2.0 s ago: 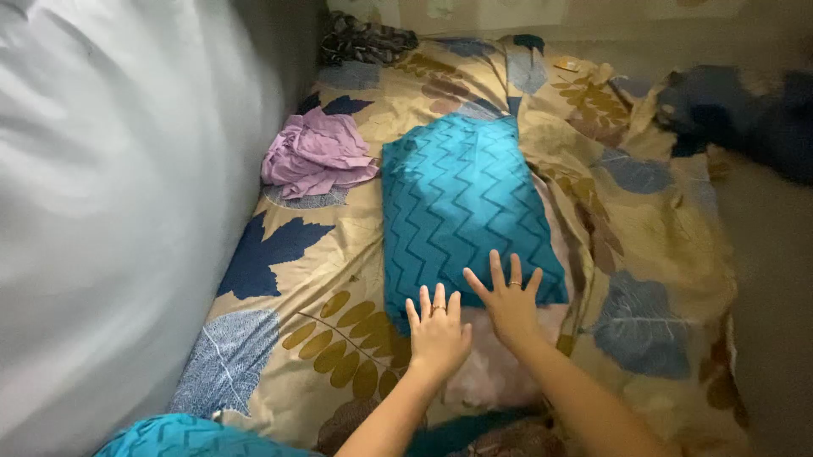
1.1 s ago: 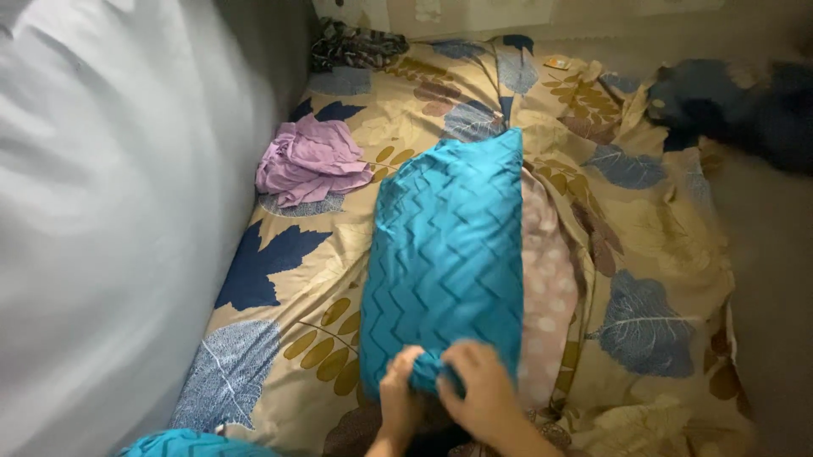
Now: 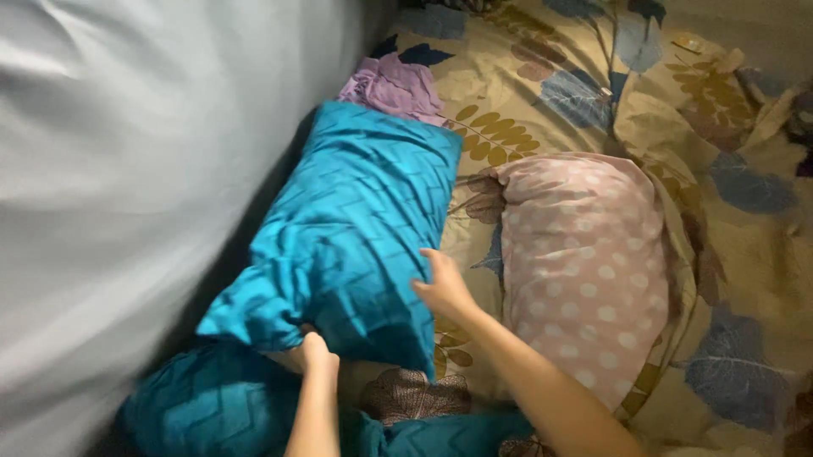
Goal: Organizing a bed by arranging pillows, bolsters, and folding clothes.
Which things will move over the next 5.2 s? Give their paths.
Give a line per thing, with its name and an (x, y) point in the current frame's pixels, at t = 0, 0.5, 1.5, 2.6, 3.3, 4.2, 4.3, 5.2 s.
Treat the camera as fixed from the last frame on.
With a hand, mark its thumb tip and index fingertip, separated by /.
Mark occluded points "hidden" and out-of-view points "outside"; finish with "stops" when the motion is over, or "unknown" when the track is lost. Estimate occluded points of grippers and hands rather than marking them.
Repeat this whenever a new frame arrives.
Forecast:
teal zigzag pillow: (349, 235) (452, 163) stops
pink polka-dot pillow: (582, 273) (582, 273) (626, 246) (340, 250) (336, 232) stops
beige leaf-print bed sheet: (661, 178) (661, 178) (661, 178) (661, 178) (648, 389) (707, 452) (591, 208) (591, 208)
left hand: (305, 326)/(266, 340) (486, 285)/(461, 260) (627, 234)/(621, 220) (272, 265)/(261, 249) (439, 424)/(430, 394) outside outside (281, 384)/(270, 355)
right hand: (412, 279)/(423, 248) (573, 302)/(588, 286) (673, 262)/(682, 246) (401, 282)/(429, 237) outside outside outside outside/(348, 414)

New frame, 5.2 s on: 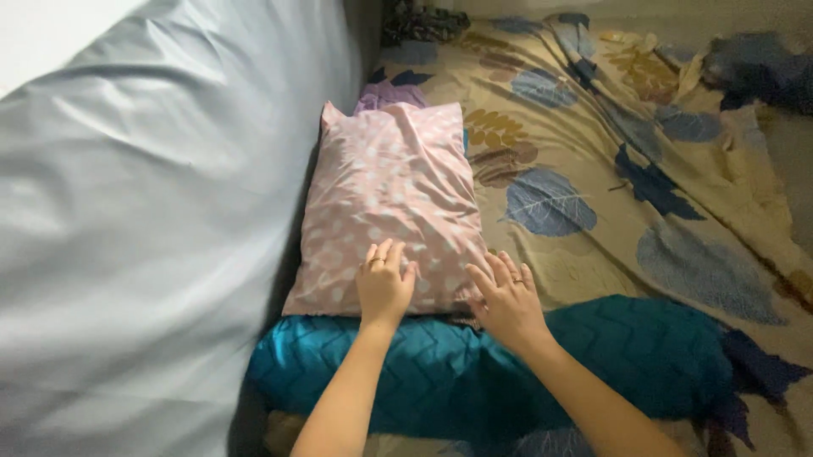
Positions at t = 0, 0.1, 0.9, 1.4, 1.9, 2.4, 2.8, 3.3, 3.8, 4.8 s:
left hand: (411, 264)/(401, 244) (412, 261)/(401, 240) (486, 228)/(473, 203) (488, 149)/(470, 130) (459, 138)/(441, 123) (411, 116)/(394, 101) (407, 132)/(389, 118) (395, 78)/(373, 61) outside outside
right hand: (472, 301)/(470, 265) (464, 292)/(464, 257) (506, 247)/(507, 212) (505, 159)/(500, 131) (482, 128)/(477, 102) (432, 107)/(431, 82) (422, 121)/(422, 97) (396, 53)/(394, 20) outside outside

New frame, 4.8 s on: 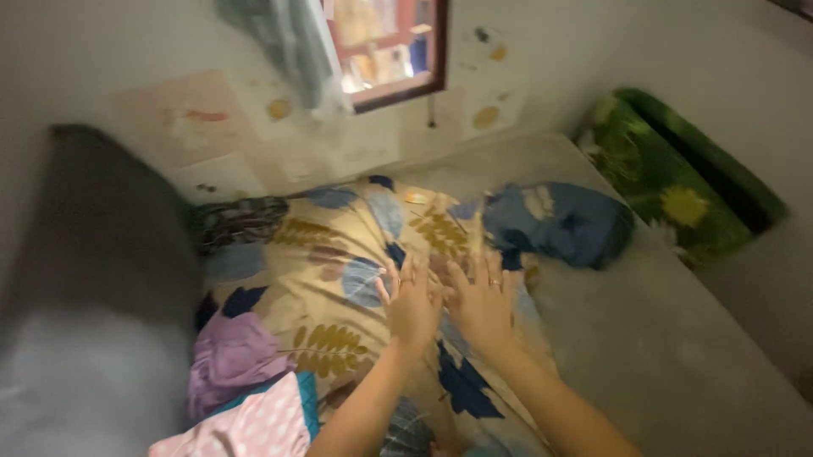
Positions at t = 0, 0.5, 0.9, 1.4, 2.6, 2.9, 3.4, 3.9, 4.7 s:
blue leaf-print pillow: (559, 222) (559, 222) (559, 222) (559, 222) (559, 222) (559, 222) (546, 216) (583, 172) (643, 136)
left hand: (438, 289)/(424, 261) (583, 247)/(582, 218) (633, 188)/(636, 159) (638, 143)/(637, 122) (622, 193)/(606, 183) (599, 217)/(585, 209) (595, 232)/(580, 225) (605, 174)/(583, 170) (668, 68)/(665, 59)
right hand: (450, 294)/(453, 261) (589, 255)/(606, 230) (654, 193)/(670, 165) (681, 152)/(692, 131) (632, 185)/(621, 182) (607, 218)/(608, 221) (597, 226)/(594, 228) (605, 148)/(604, 147) (687, 129)/(673, 111)

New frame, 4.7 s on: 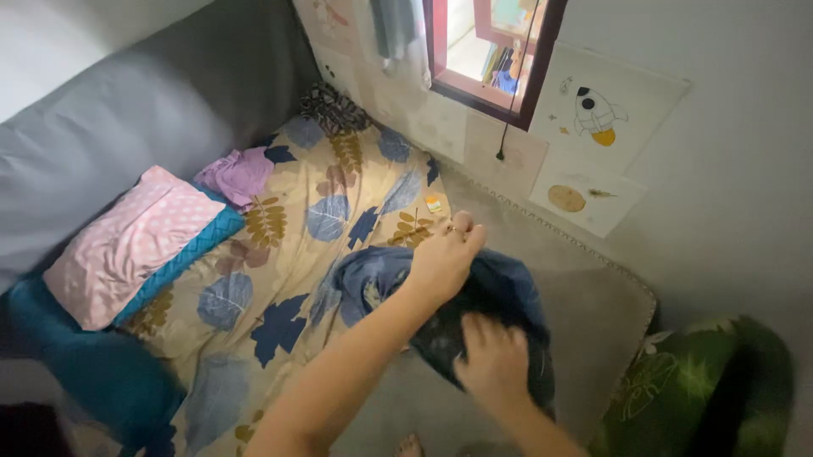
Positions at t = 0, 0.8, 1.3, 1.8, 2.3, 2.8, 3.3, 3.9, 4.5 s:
blue leaf-print pillow: (445, 311) (423, 304) (366, 320) (385, 318) (343, 323) (285, 337) (272, 351) (326, 368) (293, 345)
left hand: (469, 249)/(477, 236) (381, 284)/(376, 275) (409, 327)/(412, 318) (316, 286)/(318, 255) (259, 271)/(256, 253) (204, 306)/(192, 279) (139, 366)/(121, 331) (302, 348)/(280, 318) (235, 321)/(225, 332)
right hand: (461, 354)/(469, 316) (404, 269)/(423, 231) (382, 257)/(390, 230) (350, 285)/(351, 262) (359, 366)/(333, 276) (341, 391)/(343, 278) (283, 343)/(275, 311) (304, 348)/(299, 317) (298, 351)/(267, 342)

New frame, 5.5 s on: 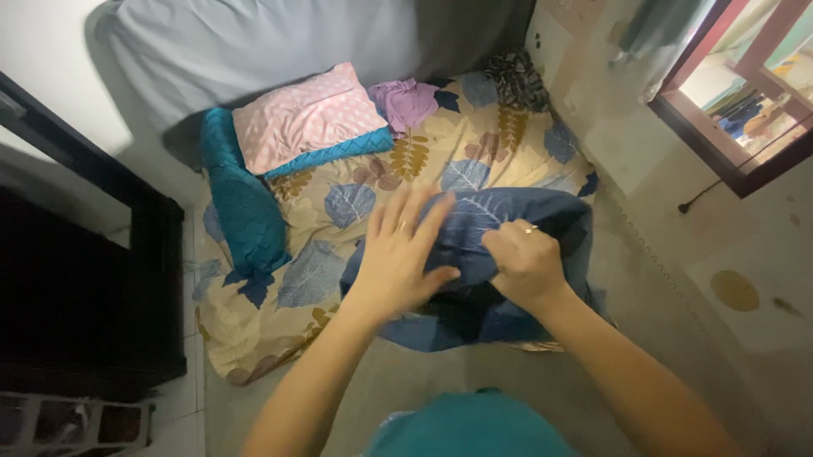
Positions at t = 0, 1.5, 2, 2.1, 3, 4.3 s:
blue leaf-print pillow: (470, 267) (379, 245) (409, 147) (402, 131) (324, 117) (303, 103)
left hand: (450, 276)/(448, 202) (344, 262)/(345, 219) (344, 157)/(349, 164) (337, 129)/(339, 132) (233, 94)/(257, 110) (225, 92)/(223, 98)
right hand: (491, 253)/(491, 240) (446, 217)/(429, 220) (416, 115)/(451, 121) (408, 96)/(443, 109) (299, 71)/(334, 79) (311, 58)/(304, 77)

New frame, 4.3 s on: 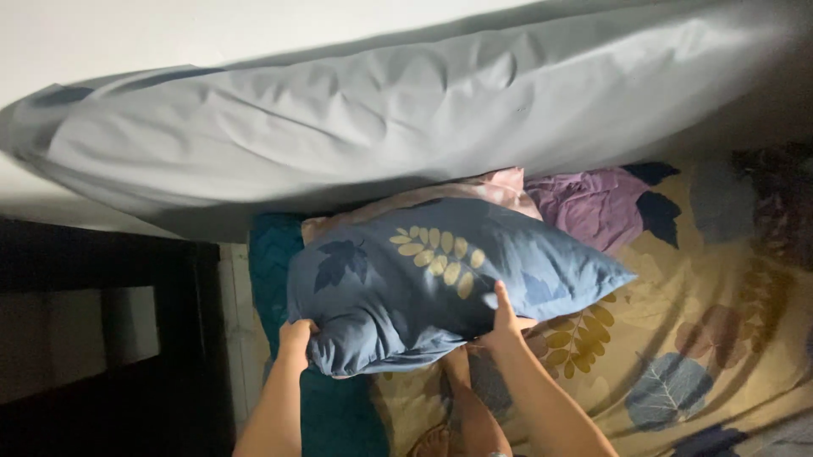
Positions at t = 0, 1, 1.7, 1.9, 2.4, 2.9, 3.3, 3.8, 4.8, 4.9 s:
blue leaf-print pillow: (438, 279) (420, 254) stops
lilac garment: (591, 207) (591, 207) (591, 207) (591, 207) (591, 207) (591, 207) (577, 213) (606, 203) (782, 189) (760, 218)
left hand: (316, 325)/(309, 316) (404, 315)/(393, 279) (572, 420)/(572, 381) (621, 411)/(622, 371) (691, 293)/(678, 261) (604, 243)/(599, 221) (554, 235)/(550, 217) (570, 244)/(567, 223) outside outside
right hand: (496, 282)/(468, 296) (453, 301)/(472, 269) outside/(667, 438) outside/(716, 425) (730, 316)/(723, 282) (606, 247)/(601, 228) (537, 241)/(540, 235) (600, 220)/(599, 215) outside outside

